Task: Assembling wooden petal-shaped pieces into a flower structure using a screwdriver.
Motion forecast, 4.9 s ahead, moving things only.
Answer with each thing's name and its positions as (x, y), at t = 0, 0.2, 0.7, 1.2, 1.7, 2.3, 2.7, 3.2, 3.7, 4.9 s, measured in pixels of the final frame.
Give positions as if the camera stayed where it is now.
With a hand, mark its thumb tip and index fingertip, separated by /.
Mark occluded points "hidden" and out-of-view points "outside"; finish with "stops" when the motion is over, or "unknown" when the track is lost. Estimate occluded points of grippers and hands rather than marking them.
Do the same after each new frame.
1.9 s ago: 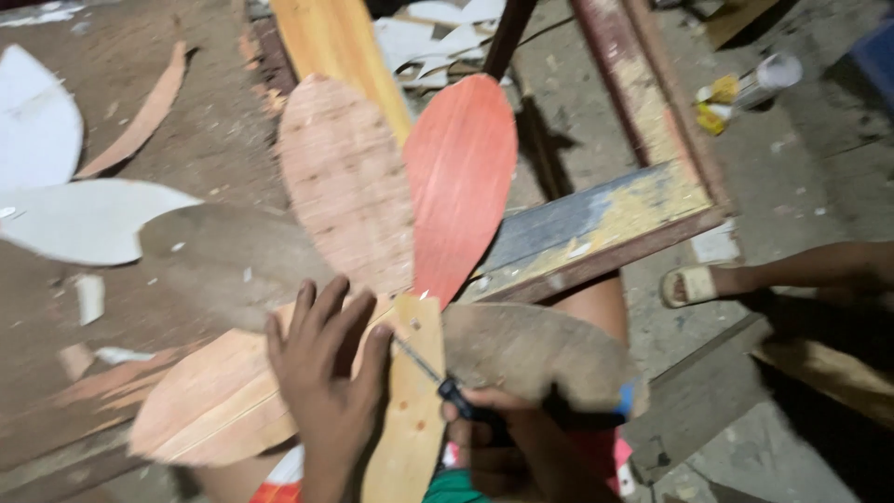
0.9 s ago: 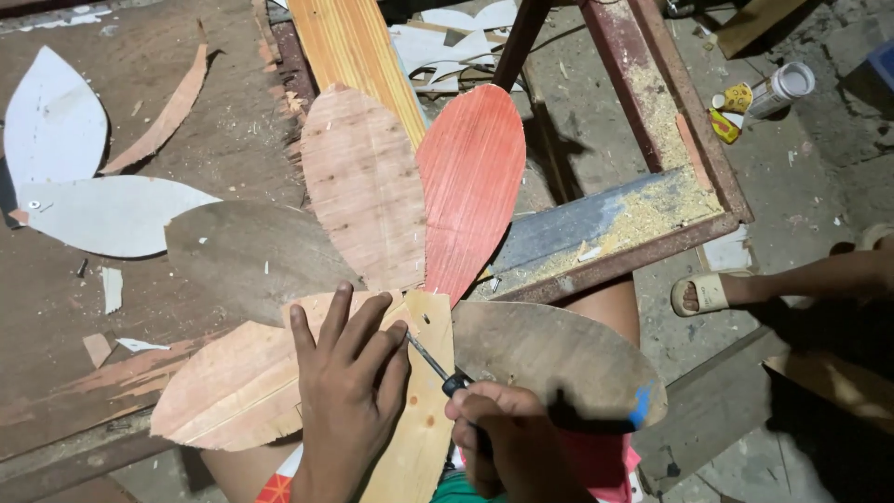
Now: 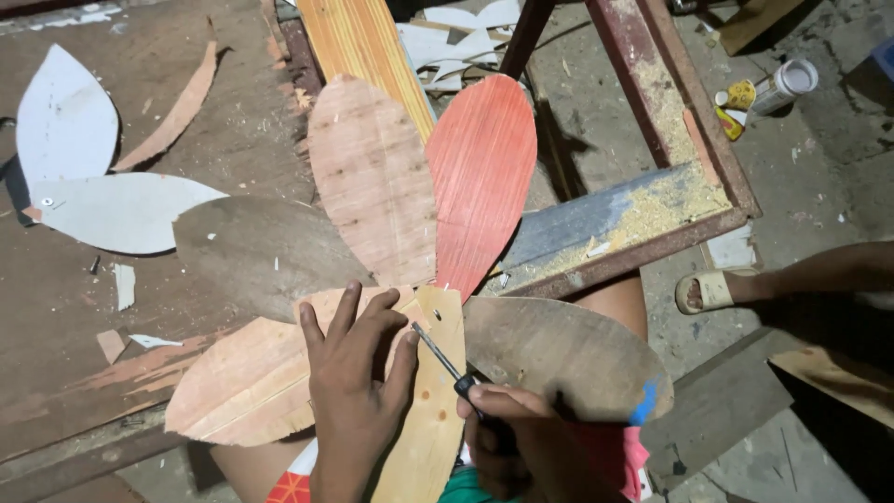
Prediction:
left hand: (414, 339)/(407, 328) (414, 346)/(418, 325) (409, 347)/(410, 327) (412, 348)/(412, 326) (415, 349)/(415, 327) (406, 348)/(410, 335) (410, 340)/(405, 324) (412, 316)/(400, 312) (397, 230)/(385, 250) (398, 230)/(390, 243)
right hand: (481, 393)/(472, 409) (493, 386)/(481, 400) (496, 378)/(475, 397) (495, 389)/(478, 409) (493, 390)/(474, 410) (480, 399)/(482, 396) (478, 405)/(487, 388) (476, 396)/(485, 428) (468, 404)/(475, 422) (477, 393)/(484, 413)

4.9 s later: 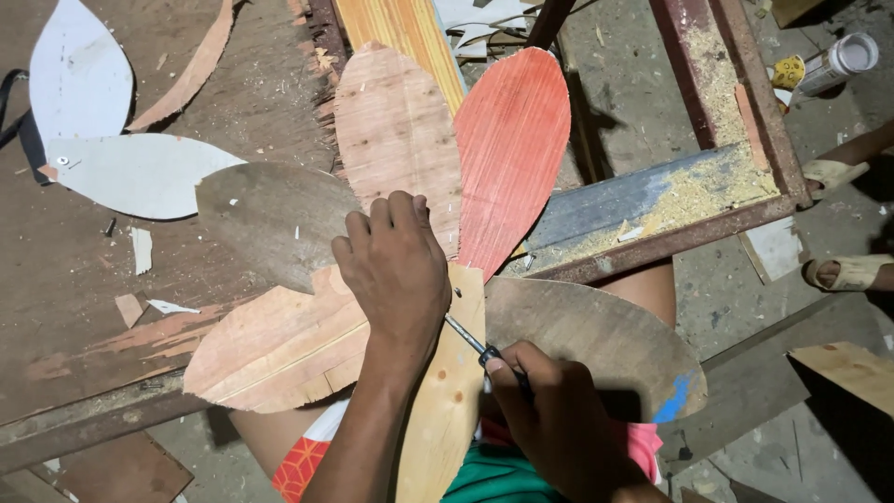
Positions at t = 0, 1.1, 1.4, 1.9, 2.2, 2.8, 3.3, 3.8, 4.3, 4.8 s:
black-handled screwdriver: (489, 356) (490, 346) (509, 329) (503, 377) (492, 382) (482, 363) (478, 356) (478, 358) (473, 352) (478, 365)
left hand: (421, 200)/(412, 213) (420, 306)/(422, 293) (425, 303)/(426, 289) (390, 319)/(388, 293) (410, 344)/(394, 301) (411, 347)/(393, 299) (410, 344)/(391, 299) (410, 346)/(392, 300) stops
right hand: (494, 370)/(499, 390) (510, 348)/(492, 378) (527, 339)/(508, 361) (510, 409)/(505, 383) (502, 404)/(493, 380) (494, 389)/(480, 354) (509, 401)/(484, 361) (513, 397)/(482, 358) (503, 403)/(466, 356) (492, 389)/(474, 357)

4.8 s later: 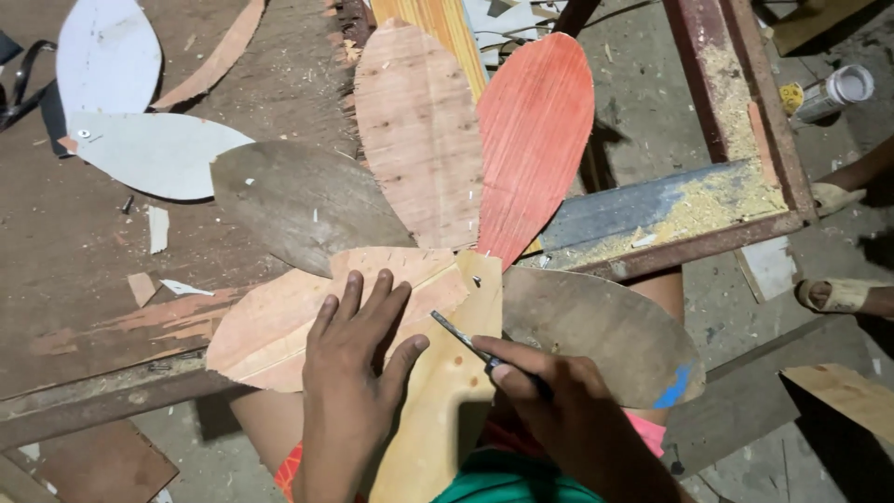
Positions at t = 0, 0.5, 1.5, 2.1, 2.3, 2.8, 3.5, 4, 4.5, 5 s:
left hand: (425, 344)/(405, 288) (430, 346)/(406, 286) (426, 352)/(390, 281) stops
right hand: (503, 383)/(485, 351) (499, 419)/(475, 346) (497, 388)/(484, 361) (494, 389)/(478, 348) (500, 387)/(479, 348) (492, 394)/(474, 346) (497, 390)/(479, 349) (480, 390)/(472, 353) (491, 389)/(480, 371) (490, 389)/(482, 375)

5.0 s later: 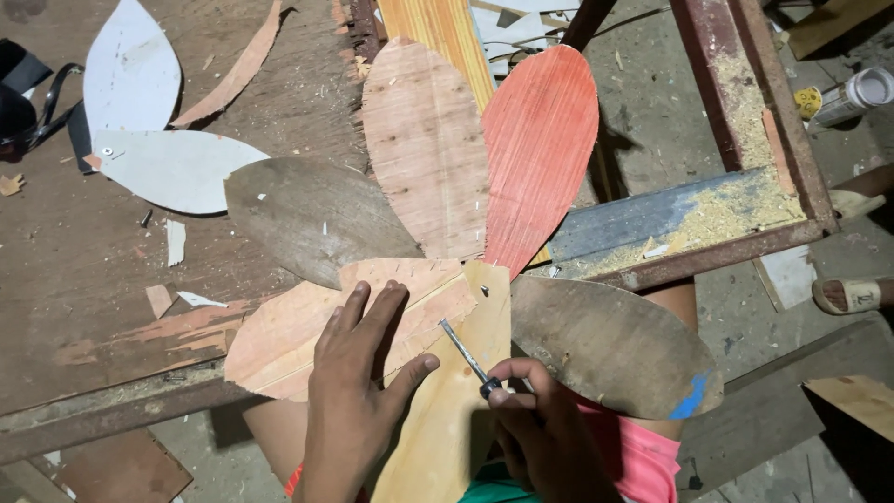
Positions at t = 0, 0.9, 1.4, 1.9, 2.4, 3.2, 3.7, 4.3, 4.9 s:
black-handled screwdriver: (489, 384) (475, 395) (484, 390) (481, 393) (485, 388) (518, 355) (489, 383) (461, 347) (443, 344)
peach wooden petal with a pale stripe: (351, 331) (351, 331) (351, 331) (351, 331) (351, 331) (351, 331) (351, 331) (366, 347) (355, 356)
left hand: (435, 366)/(399, 293) (435, 365)/(397, 293) (430, 316)/(409, 291) (439, 317)/(408, 290) (444, 316)/(409, 288) (417, 319)/(407, 291) (398, 418)/(417, 409) (357, 333)/(319, 305) (393, 322)/(333, 269)
right hand: (499, 400)/(490, 385) (511, 416)/(479, 420) (500, 421)/(472, 418) (496, 423)/(467, 419) (507, 409)/(486, 418) (536, 396)/(525, 368) (497, 418)/(491, 402) (472, 378)/(472, 341) (460, 370)/(448, 330)

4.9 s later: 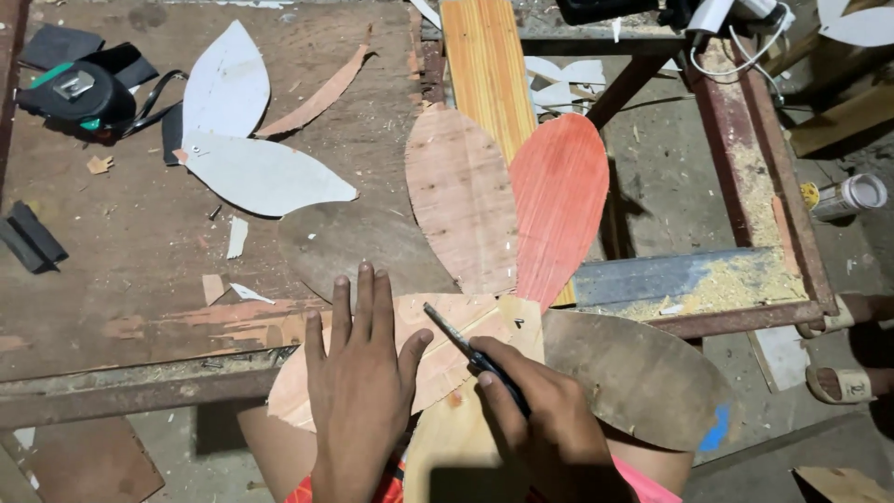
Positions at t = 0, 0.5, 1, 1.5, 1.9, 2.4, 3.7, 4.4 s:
black-handled screwdriver: (475, 358) (458, 349) (462, 356) (463, 349) (470, 359) (455, 362) (473, 345) (473, 339)
peach wooden petal with a pale stripe: (388, 361) (385, 353) (385, 353) (393, 349) (398, 358) (387, 363) (404, 352) (396, 346)
left hand: (427, 333)/(378, 277) (411, 351)/(369, 286) (426, 363)/(381, 294) (421, 356)/(385, 288) (427, 359)/(389, 293) (414, 357)/(378, 297) (420, 348)/(383, 287) (414, 293)/(372, 278)
right hand: (489, 384)/(481, 345) (475, 389)/(464, 339) (477, 393)/(467, 371) (475, 378)/(465, 353) (483, 375)/(473, 352) (465, 383)/(457, 351) (482, 366)/(481, 347) (482, 359)/(488, 364)

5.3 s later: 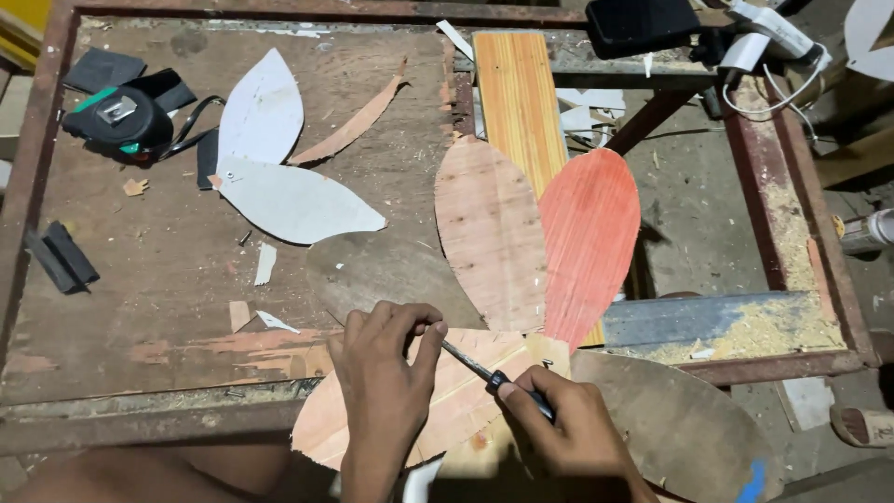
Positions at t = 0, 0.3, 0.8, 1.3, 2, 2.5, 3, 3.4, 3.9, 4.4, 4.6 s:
black-handled screwdriver: (496, 381) (492, 378) (489, 380) (496, 377) (500, 385) (500, 384) (497, 381) (503, 377) (496, 413) (545, 404) (552, 399)
left hand: (443, 328)/(438, 324) (438, 324)/(435, 325) (434, 322)/(434, 326) (439, 329)/(434, 319) (436, 324)/(432, 316) (440, 331)/(432, 327) (438, 333)/(431, 329) (439, 331)/(433, 326) (394, 326)/(398, 308) (423, 343)/(415, 321) (445, 350)/(435, 324)
right hand: (507, 391)/(512, 426) (503, 399)/(512, 407) (500, 401)/(511, 403) (514, 392)/(508, 379) (512, 402)/(510, 407) (510, 401)/(511, 391) (510, 406)/(509, 387) (515, 396)/(517, 388) (513, 432)/(514, 420) (562, 428)/(564, 404) (572, 424)/(577, 397)

